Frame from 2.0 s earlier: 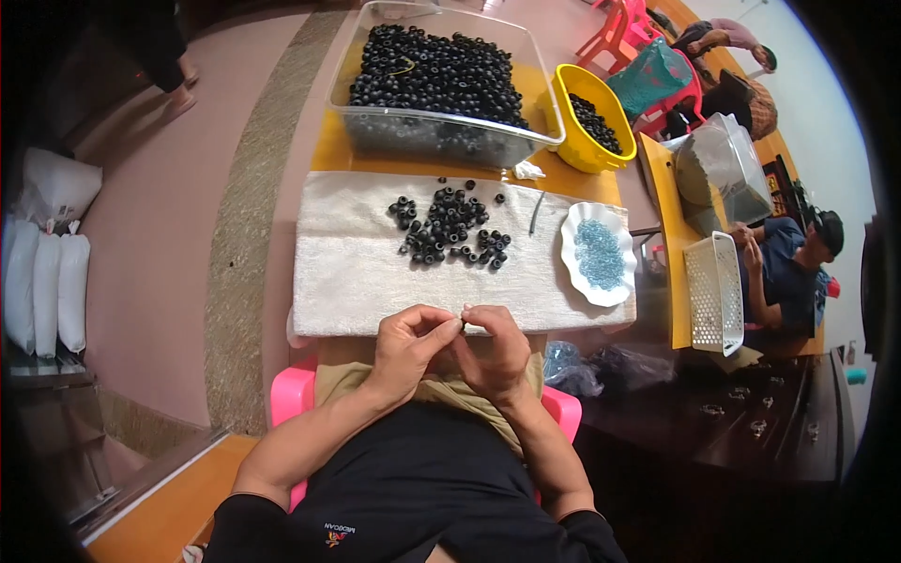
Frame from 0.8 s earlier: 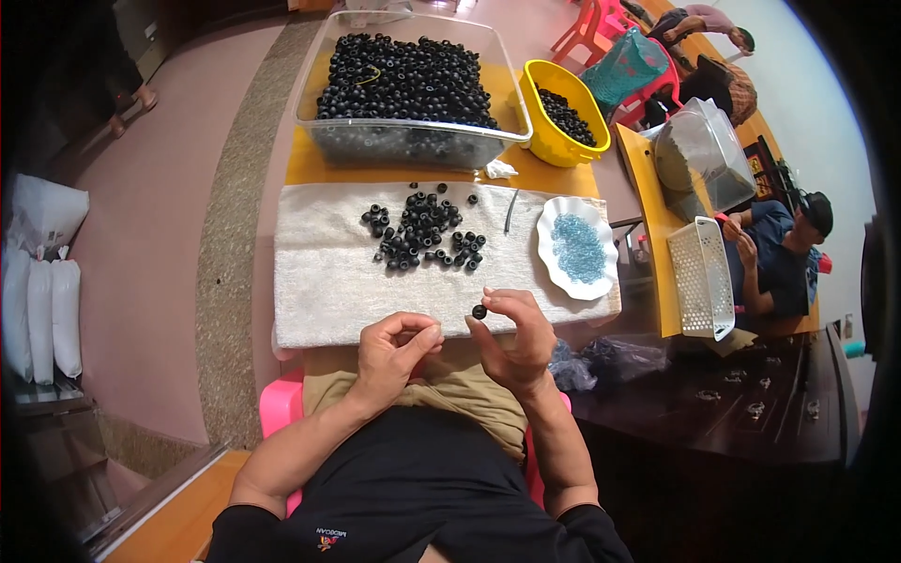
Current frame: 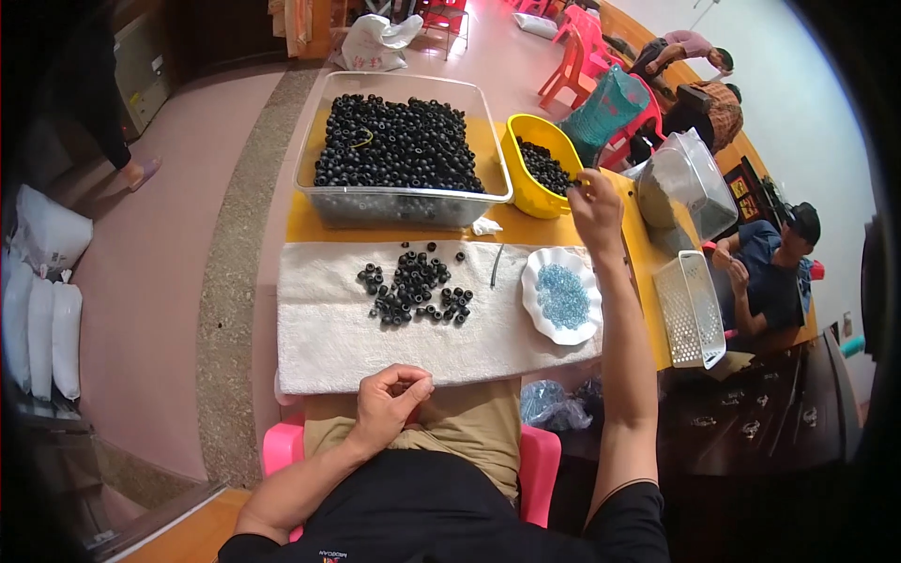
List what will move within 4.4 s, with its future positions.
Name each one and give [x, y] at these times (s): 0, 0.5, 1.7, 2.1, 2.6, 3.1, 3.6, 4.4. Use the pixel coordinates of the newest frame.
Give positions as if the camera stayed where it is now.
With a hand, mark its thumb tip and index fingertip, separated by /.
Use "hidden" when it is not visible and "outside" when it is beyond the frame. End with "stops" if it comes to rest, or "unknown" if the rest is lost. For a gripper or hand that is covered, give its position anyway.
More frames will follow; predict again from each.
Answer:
black bead: hidden hidden hidden hidden [411, 356] [414, 365] [418, 371] [422, 375]
left hand: [424, 382]/[426, 378] [425, 384]/[425, 377] [418, 377]/[420, 373] [419, 375]/[420, 369] [407, 362]/[410, 354] [403, 364]/[407, 359] [408, 372]/[407, 366] [418, 381]/[414, 372]
right hand: [570, 193]/[575, 182] [490, 213]/[489, 206] [421, 318]/[418, 300] [422, 312]/[420, 305] [418, 369]/[416, 354] [418, 377]/[421, 364] [415, 381]/[423, 367] [540, 303]/[541, 292]

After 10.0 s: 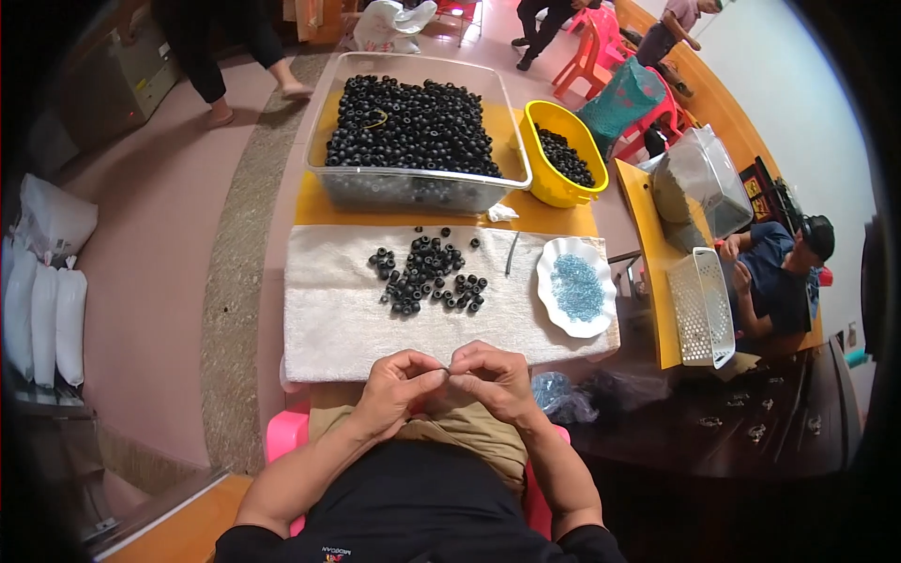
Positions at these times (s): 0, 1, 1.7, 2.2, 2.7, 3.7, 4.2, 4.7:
right hand: [455, 380]/[452, 372] [450, 389]/[449, 379] [490, 329]/[493, 322] [493, 306]/[491, 295] [478, 308]/[473, 291] [449, 302]/[442, 280] [436, 297]/[428, 275] [449, 300]/[446, 288]

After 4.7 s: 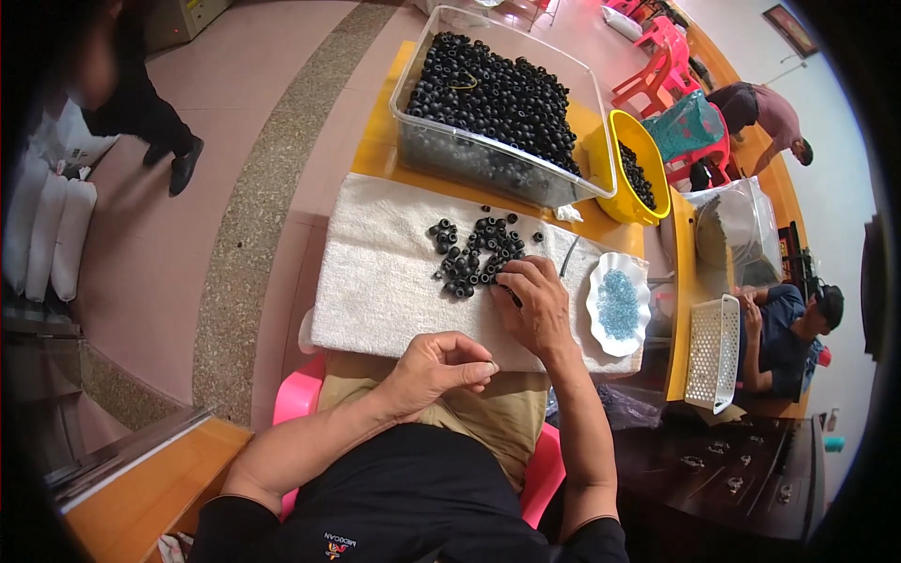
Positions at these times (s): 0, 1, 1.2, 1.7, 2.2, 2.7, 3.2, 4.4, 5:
black bead: [494, 366] [495, 368] [494, 367] [494, 365] [489, 361] [487, 363] [490, 356] [505, 300] [503, 295]
small light blue bead: [497, 367] [498, 371] [497, 370] [496, 368] [492, 363] hidden hidden [508, 302] [506, 296]
left hand: [486, 368]/[488, 359] [485, 370]/[488, 362] [487, 372]/[488, 362] [485, 370]/[487, 361] [483, 366]/[485, 357] [481, 368]/[481, 359] [485, 358]/[487, 351] [497, 306]/[498, 298] [495, 300]/[495, 294]
right hand: [502, 290]/[504, 277] [510, 281]/[505, 267] [505, 276]/[504, 262] [504, 283]/[500, 272] [492, 373]/[499, 355] [491, 348]/[494, 337] [490, 353]/[496, 343] [509, 224]/[503, 215] [491, 219]/[482, 214]

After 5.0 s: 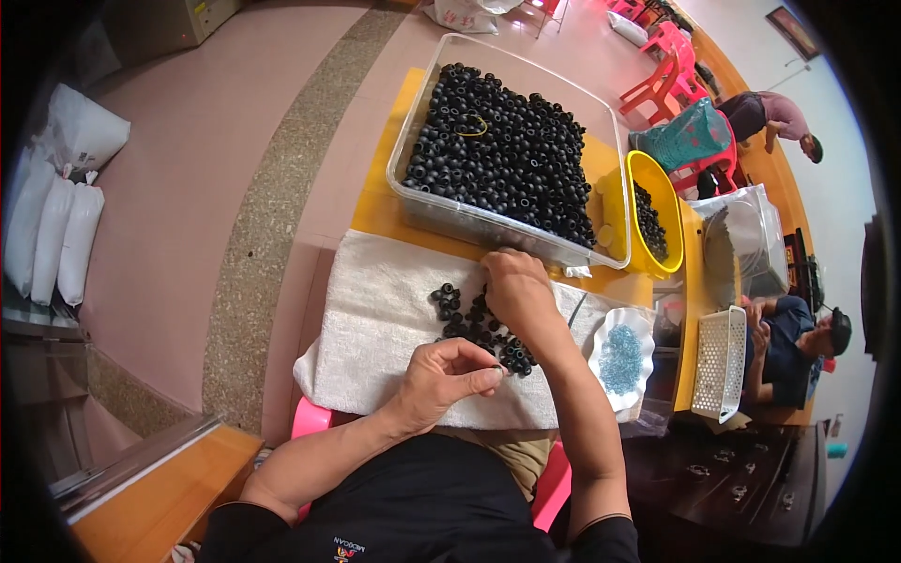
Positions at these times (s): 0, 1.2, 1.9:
black bead: [501, 370] [484, 346] [482, 345]
small light blue bead: [504, 372] [486, 348] [486, 347]
left hand: [494, 376]/[494, 367] [472, 352]/[473, 338] [473, 350]/[473, 338]
right hand: [498, 275]/[489, 267] [528, 321]/[522, 310] [509, 351]/[502, 338]

